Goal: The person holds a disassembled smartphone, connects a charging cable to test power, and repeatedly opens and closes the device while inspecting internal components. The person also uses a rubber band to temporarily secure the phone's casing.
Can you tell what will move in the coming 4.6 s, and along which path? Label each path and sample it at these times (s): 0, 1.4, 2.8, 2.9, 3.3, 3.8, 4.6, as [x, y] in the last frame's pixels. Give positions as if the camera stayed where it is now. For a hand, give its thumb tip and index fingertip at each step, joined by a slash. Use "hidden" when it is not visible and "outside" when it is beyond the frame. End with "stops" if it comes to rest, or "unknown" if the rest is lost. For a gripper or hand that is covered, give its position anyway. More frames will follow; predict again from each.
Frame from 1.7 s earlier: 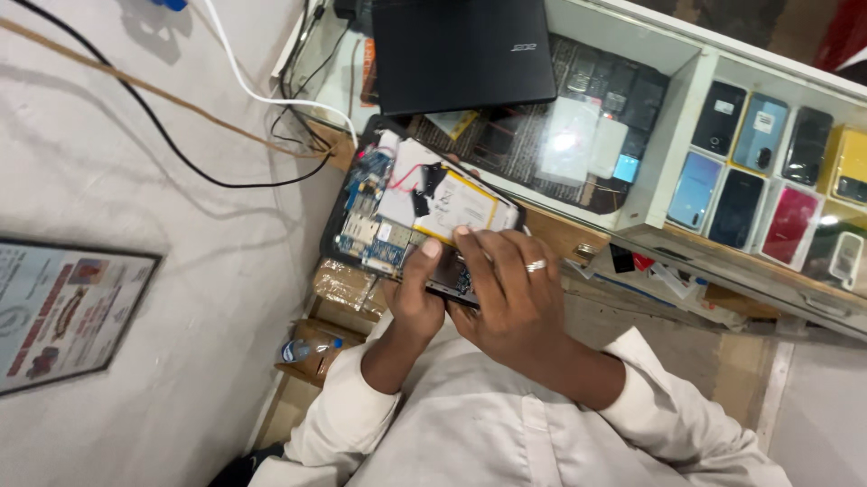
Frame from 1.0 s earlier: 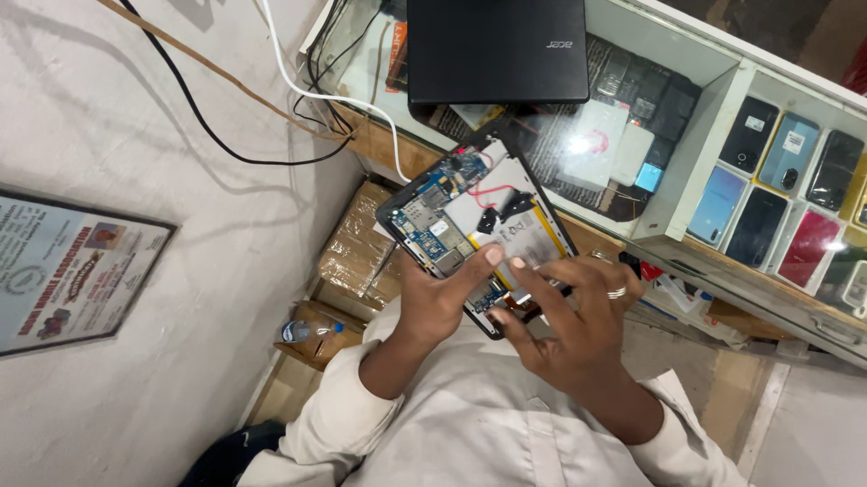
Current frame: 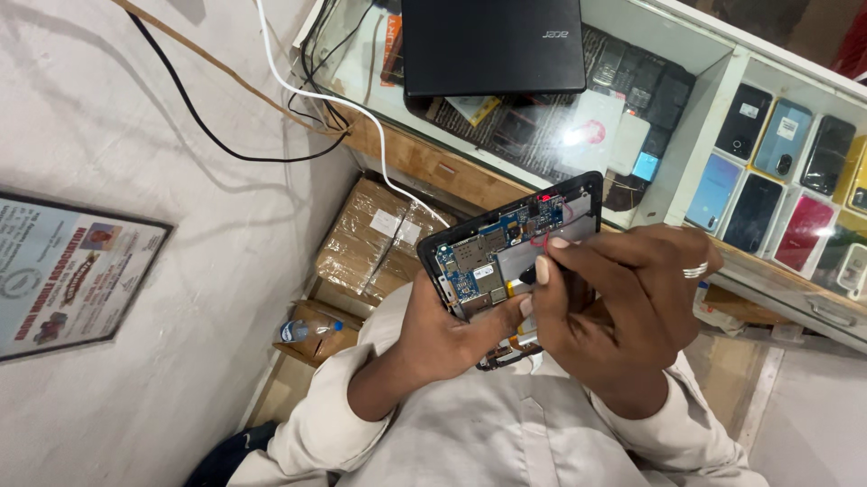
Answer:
black tablet with back cover removed: [515, 264] [524, 259] [528, 248] [529, 246] [530, 242] [532, 236] [549, 235]
left hand: [524, 305]/[526, 262] [534, 299]/[536, 258] [541, 275]/[538, 232] [542, 273]/[537, 229] [543, 269]/[539, 226] [545, 261]/[537, 216] [562, 257]/[556, 216]
right hand: [543, 255]/[560, 244] [558, 237]/[586, 229] [576, 237]/[573, 210] [576, 240]/[572, 204] [573, 223]/[568, 201] [586, 230]/[579, 201] [598, 233]/[596, 203]

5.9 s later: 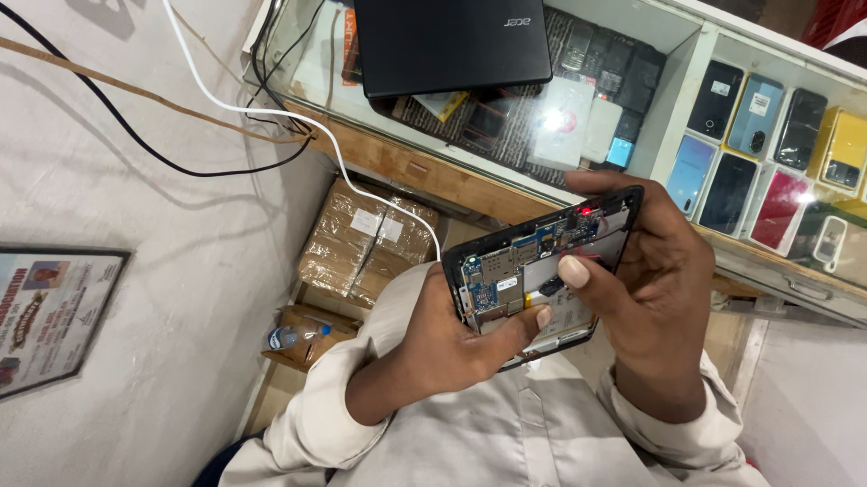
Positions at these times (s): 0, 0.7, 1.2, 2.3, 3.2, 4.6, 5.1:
black tablet with back cover removed: [538, 277] [534, 271] [539, 272] [495, 245] [493, 231] [506, 241] [506, 232]
left hand: [543, 316]/[549, 269] [539, 312]/[545, 267] [545, 308]/[554, 265] [502, 261]/[500, 227] [497, 244]/[498, 218] [450, 245]/[564, 216] [484, 254]/[545, 204]
right hand: [563, 257]/[583, 187] [569, 252]/[573, 206] [578, 246]/[582, 216] [547, 284]/[538, 272] [538, 274]/[529, 261] [534, 275]/[526, 258] [524, 263]/[553, 260]

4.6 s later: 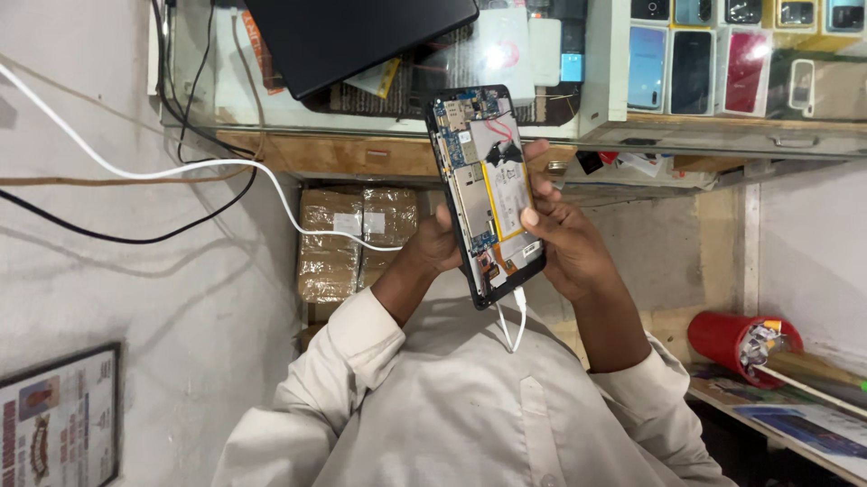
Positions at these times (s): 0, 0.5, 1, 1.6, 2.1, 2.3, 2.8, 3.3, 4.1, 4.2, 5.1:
black tablet with back cover removed: [490, 192] [487, 183] [510, 168] [504, 154] [477, 140] [469, 134] [473, 134] [467, 153] [378, 130] [371, 121] [378, 116]
left hand: [436, 217]/[541, 146] [473, 214]/[517, 141] [529, 213]/[497, 129] [535, 193]/[448, 121] [460, 156]/[422, 113] [433, 164]/[433, 159] [432, 164]/[431, 154] [432, 175]/[425, 164] [360, 149]/[354, 138] [355, 140]/[349, 130] [356, 142]/[361, 118]
right hand: [530, 217]/[515, 203] [516, 208]/[543, 195] [551, 204]/[519, 198] [499, 209]/[500, 211] [485, 175]/[478, 169] [475, 170]/[467, 161] [473, 176]/[465, 167] [468, 191]/[475, 179] [461, 208]/[463, 208] [461, 209]/[463, 211] [478, 199]/[477, 201]

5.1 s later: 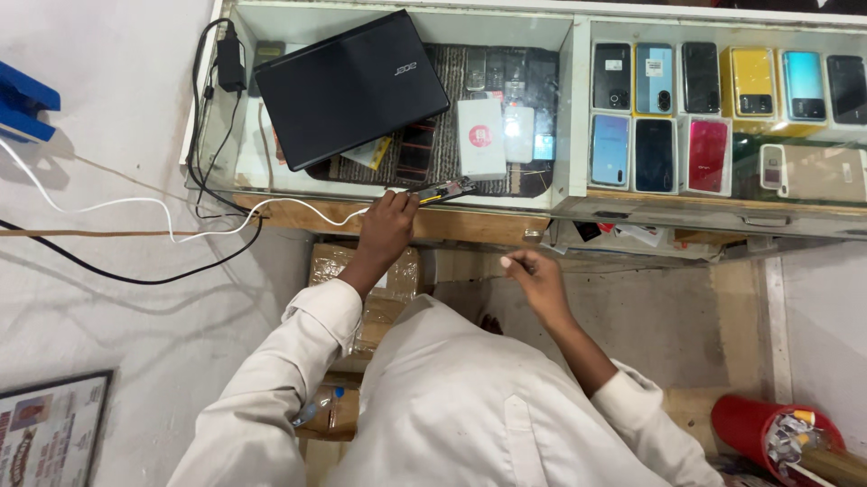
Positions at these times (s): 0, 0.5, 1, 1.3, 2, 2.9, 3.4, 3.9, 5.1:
black tablet with back cover removed: [428, 195] [439, 204] [448, 195] [452, 189] [432, 193] hidden hidden hidden hidden
left hand: [409, 214]/[415, 196] [427, 229]/[434, 210] [443, 226]/[444, 205] [446, 225]/[445, 202] [504, 330]/[511, 316] outside outside outside outside
right hand: [505, 261]/[503, 263] [454, 233]/[448, 233] [495, 241]/[491, 244] [530, 262]/[526, 265] [555, 376]/[548, 373] outside outside outside outside

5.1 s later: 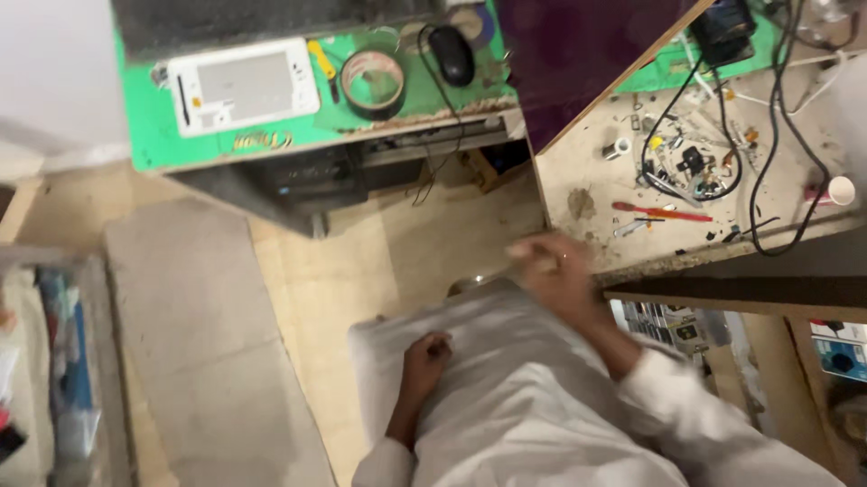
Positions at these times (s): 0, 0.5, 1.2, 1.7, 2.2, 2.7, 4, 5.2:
thin rubber band: hidden hidden hidden hidden [649, 248] [467, 289] outside outside
left hand: [447, 347]/[449, 337] [444, 307]/[446, 310] [421, 312]/[422, 309] [423, 315]/[422, 310] [530, 309]/[531, 292] [441, 287]/[442, 280] outside outside
right hand: [527, 251]/[523, 244] [674, 100]/[665, 85] [646, 76]/[659, 82] [677, 83]/[677, 83] [655, 253]/[653, 252] [497, 295]/[494, 303] outside outside

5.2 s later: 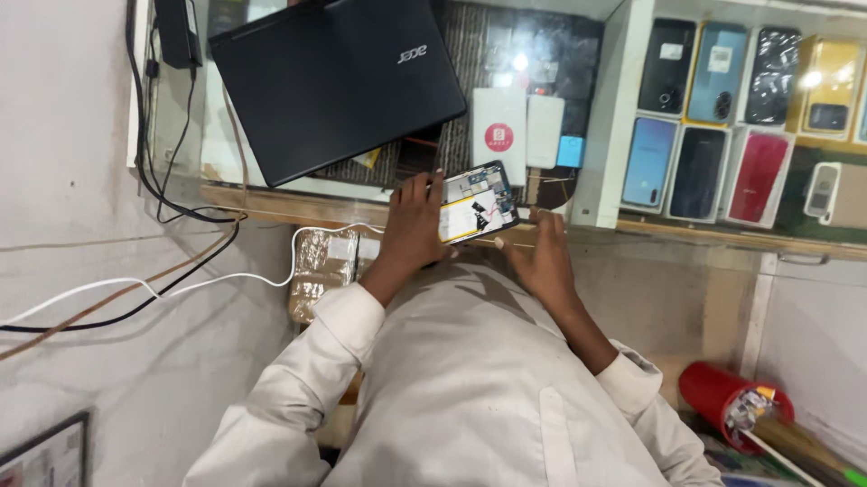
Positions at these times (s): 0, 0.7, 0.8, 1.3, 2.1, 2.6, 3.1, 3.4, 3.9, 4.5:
black tablet with back cover removed: [461, 207] [468, 202] [470, 203] [515, 200] [563, 247] [576, 248] [585, 287] [598, 314] [589, 359] [585, 316]
thin rubber band: [516, 245] hidden hidden hidden hidden hidden hidden hidden [599, 250] [625, 318]
left hand: [453, 252]/[436, 174] [461, 256]/[440, 178] [461, 257]/[439, 180] [496, 258]/[467, 172] [520, 244]/[522, 220] [520, 248]/[521, 228] [535, 275]/[555, 225] [540, 298]/[566, 259] [538, 342]/[551, 314] [547, 305]/[557, 269]
right hand: [500, 241]/[534, 212] [488, 226]/[526, 203] [490, 223]/[527, 202] [507, 224]/[509, 204] [542, 243]/[546, 213] [546, 250]/[555, 211] [642, 235]/[566, 223] [643, 227]/[571, 219] [720, 248]/[638, 219] [623, 330]/[634, 315]

